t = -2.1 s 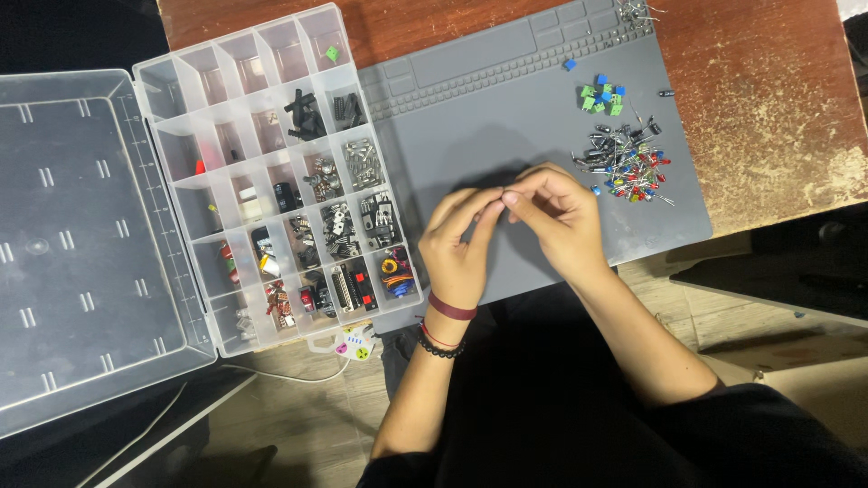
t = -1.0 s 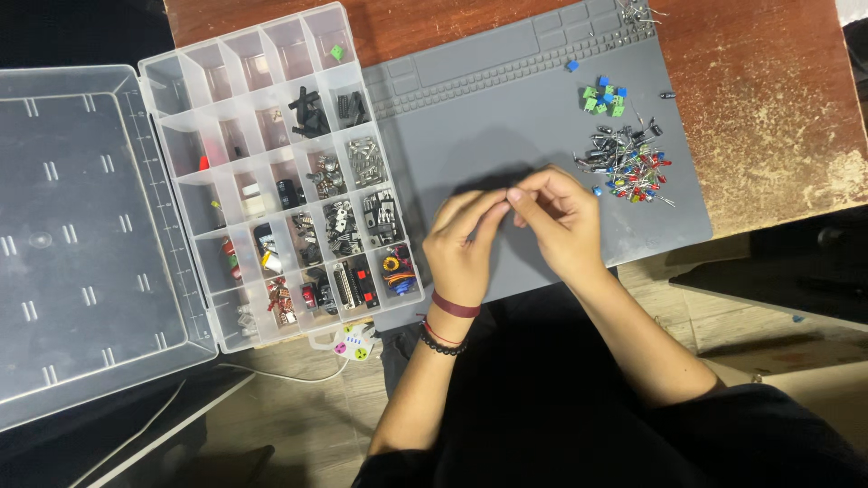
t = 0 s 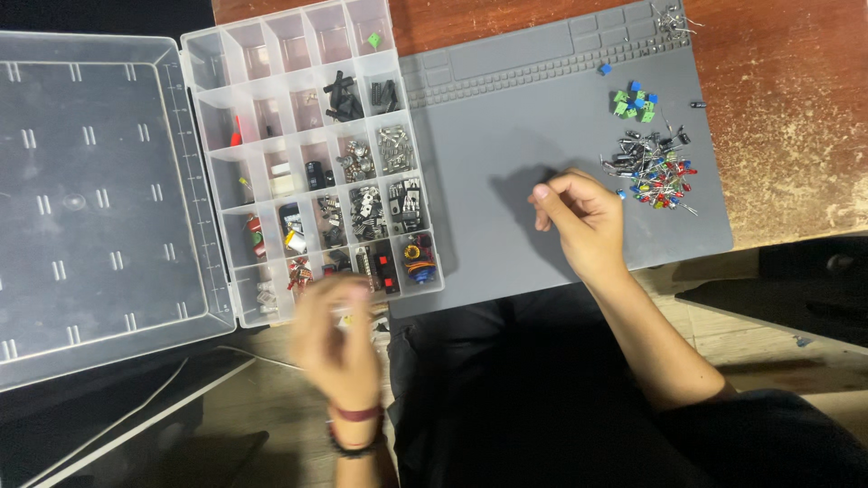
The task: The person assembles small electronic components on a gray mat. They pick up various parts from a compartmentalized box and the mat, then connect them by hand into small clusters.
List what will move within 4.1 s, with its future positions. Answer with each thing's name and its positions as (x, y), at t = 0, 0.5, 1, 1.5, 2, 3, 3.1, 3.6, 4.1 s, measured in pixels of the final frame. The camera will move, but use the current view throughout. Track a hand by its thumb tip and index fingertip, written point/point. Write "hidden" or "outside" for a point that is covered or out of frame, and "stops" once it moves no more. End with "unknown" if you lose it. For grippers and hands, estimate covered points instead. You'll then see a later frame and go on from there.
green terminal block: hidden hidden hidden hidden hidden (530, 173) (527, 174) (508, 180) (521, 180)
left hand: (357, 288)/(364, 292) (241, 249)/(225, 240) (251, 227)/(232, 219) (485, 223)/(479, 201) (551, 190)/(554, 176) (524, 186)/(525, 159) (523, 186)/(528, 159) (502, 181)/(511, 177) (519, 187)/(523, 162)
right hand: (539, 188)/(537, 205) (534, 190)/(535, 203) (533, 190)/(535, 209) (543, 197)/(547, 217) (651, 120)/(657, 105) (529, 171)/(534, 174) (527, 174)/(534, 182) (521, 193)/(510, 172) (529, 178)/(518, 179)

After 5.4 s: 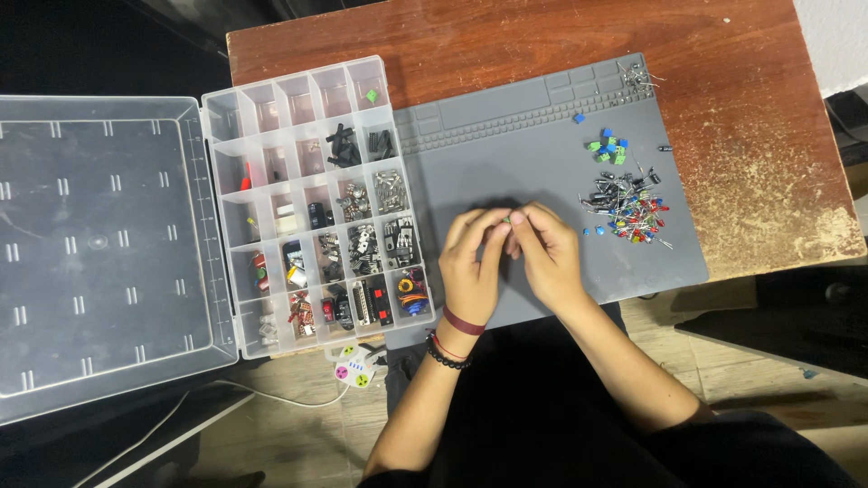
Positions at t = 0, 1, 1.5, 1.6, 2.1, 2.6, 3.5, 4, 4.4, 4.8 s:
green terminal block: (509, 220) (508, 219) (492, 232) (496, 225) (509, 222) (522, 276) (378, 101) stops
green terminal block: (594, 146) (594, 146) (594, 146) (594, 146) (594, 146) (594, 146) (594, 146) (594, 146) (594, 146) (561, 162)
left hand: (503, 223)/(508, 208) (500, 224)/(505, 206) (482, 219)/(491, 247) (484, 217)/(494, 243) (506, 227)/(510, 208) (533, 277)/(529, 268) (364, 86)/(359, 58) (525, 180)/(522, 180) (507, 192)/(504, 209) (504, 192)/(500, 214)
right hand: (518, 213)/(506, 230) (516, 214)/(510, 233) (492, 235)/(492, 223) (500, 228)/(498, 220) (521, 215)/(515, 233) (520, 210)/(504, 240) (508, 218)/(500, 244) (517, 214)/(514, 240) (530, 186)/(537, 194) (593, 151)/(594, 144)

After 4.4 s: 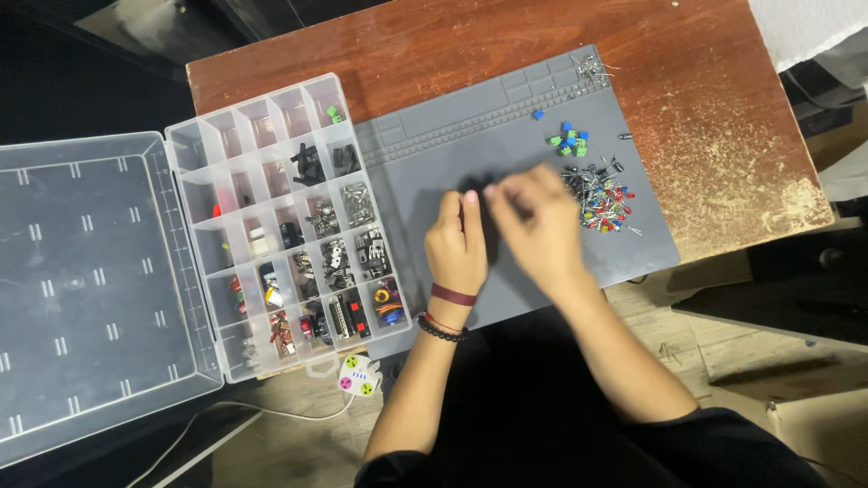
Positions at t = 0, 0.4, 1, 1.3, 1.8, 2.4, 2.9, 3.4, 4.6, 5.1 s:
green terminal block: (555, 141) (524, 160) (478, 188) (477, 191) (475, 195) (467, 197) (480, 203) (462, 200) (463, 201) (475, 197)
left hand: (470, 196)/(470, 213) (466, 196)/(466, 218) (472, 200)/(465, 181) (472, 202)/(473, 182) (471, 206)/(468, 184) (455, 202)/(458, 184) (470, 209)/(467, 198) (447, 203)/(455, 206) (445, 205)/(453, 198) (468, 211)/(468, 186)
right hand: (490, 189)/(497, 196) (552, 148)/(550, 141) (484, 188)/(481, 188) (481, 192)/(483, 183) (479, 193)/(484, 194) (471, 198)/(469, 188) (485, 196)/(477, 197) (467, 205)/(463, 192) (470, 202)/(460, 188) (480, 199)/(485, 194)

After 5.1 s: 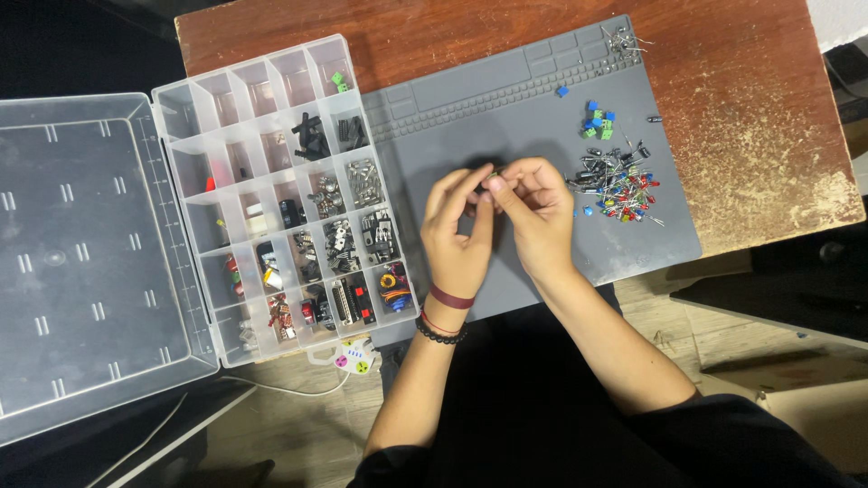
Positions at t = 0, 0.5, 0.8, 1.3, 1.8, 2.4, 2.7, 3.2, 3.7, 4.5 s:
green terminal block: (490, 178) (481, 187) (474, 179) (478, 184) (480, 181) (475, 179) (475, 184) (484, 181) (467, 193) (453, 141)
left hand: (484, 192)/(488, 165) (483, 189)/(472, 182) (477, 186)/(471, 171) (468, 187)/(477, 176) (465, 188)/(480, 181) (474, 187)/(477, 171) (465, 186)/(482, 183) (479, 191)/(481, 168) (449, 186)/(471, 213) (443, 191)/(447, 182)
right hand: (496, 180)/(502, 175) (497, 181)/(488, 171) (493, 183)/(481, 175) (483, 190)/(482, 173) (488, 183)/(483, 171) (487, 189)/(485, 165) (479, 189)/(475, 172) (490, 181)/(489, 176) (474, 192)/(462, 183) (443, 148)/(440, 133)

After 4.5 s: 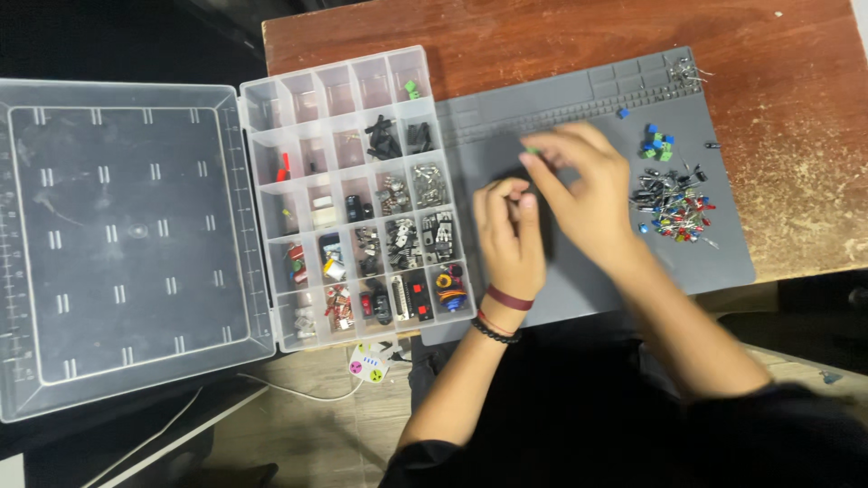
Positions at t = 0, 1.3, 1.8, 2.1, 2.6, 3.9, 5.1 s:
green terminal block: (530, 149) (418, 94) stops
blue terminal block: (623, 113) (623, 113) (629, 116) (603, 141) (556, 187) (544, 192) (549, 192)
left hand: (523, 194)/(526, 186) (542, 201)/(554, 193) (541, 200)/(554, 193) (543, 195)/(552, 189) (553, 195)/(559, 182) (544, 192)/(548, 183) (532, 189)/(546, 184)
right hand: (524, 154)/(524, 140) (664, 127)/(666, 112) (634, 130)/(623, 108) (605, 143)/(606, 135) (565, 186)/(565, 180) (557, 192)/(554, 190) (560, 191)/(552, 181)

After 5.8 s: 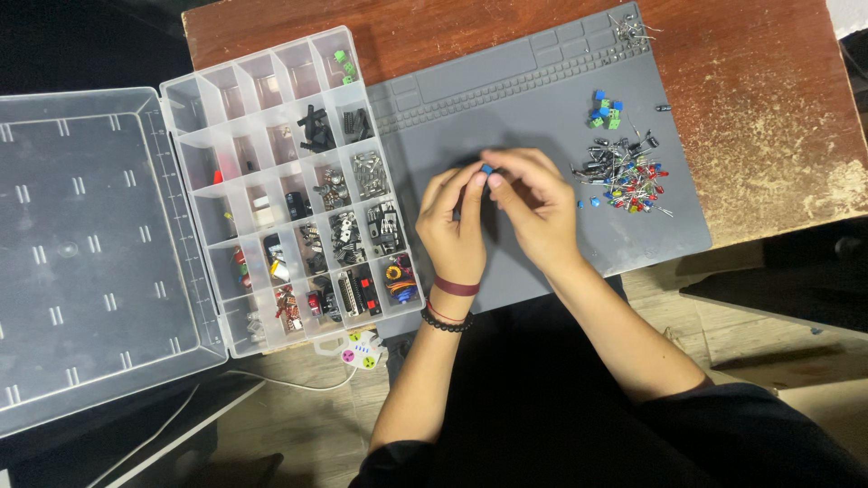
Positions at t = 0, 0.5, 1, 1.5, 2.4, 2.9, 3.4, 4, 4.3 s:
blue terminal block: (487, 169) (495, 166) (490, 172) (485, 177) (341, 62) stops
blue terminal block: hidden hidden hidden hidden hidden hidden (599, 112) (613, 110) (526, 143)
right hand: (493, 174)/(486, 155) (500, 168)/(495, 160) (499, 164)/(494, 183) (478, 178)/(474, 162) (338, 65)/(317, 35) (541, 7)/(541, 20) (593, 130)/(598, 111) (600, 121)/(598, 113) (532, 145)/(528, 131)

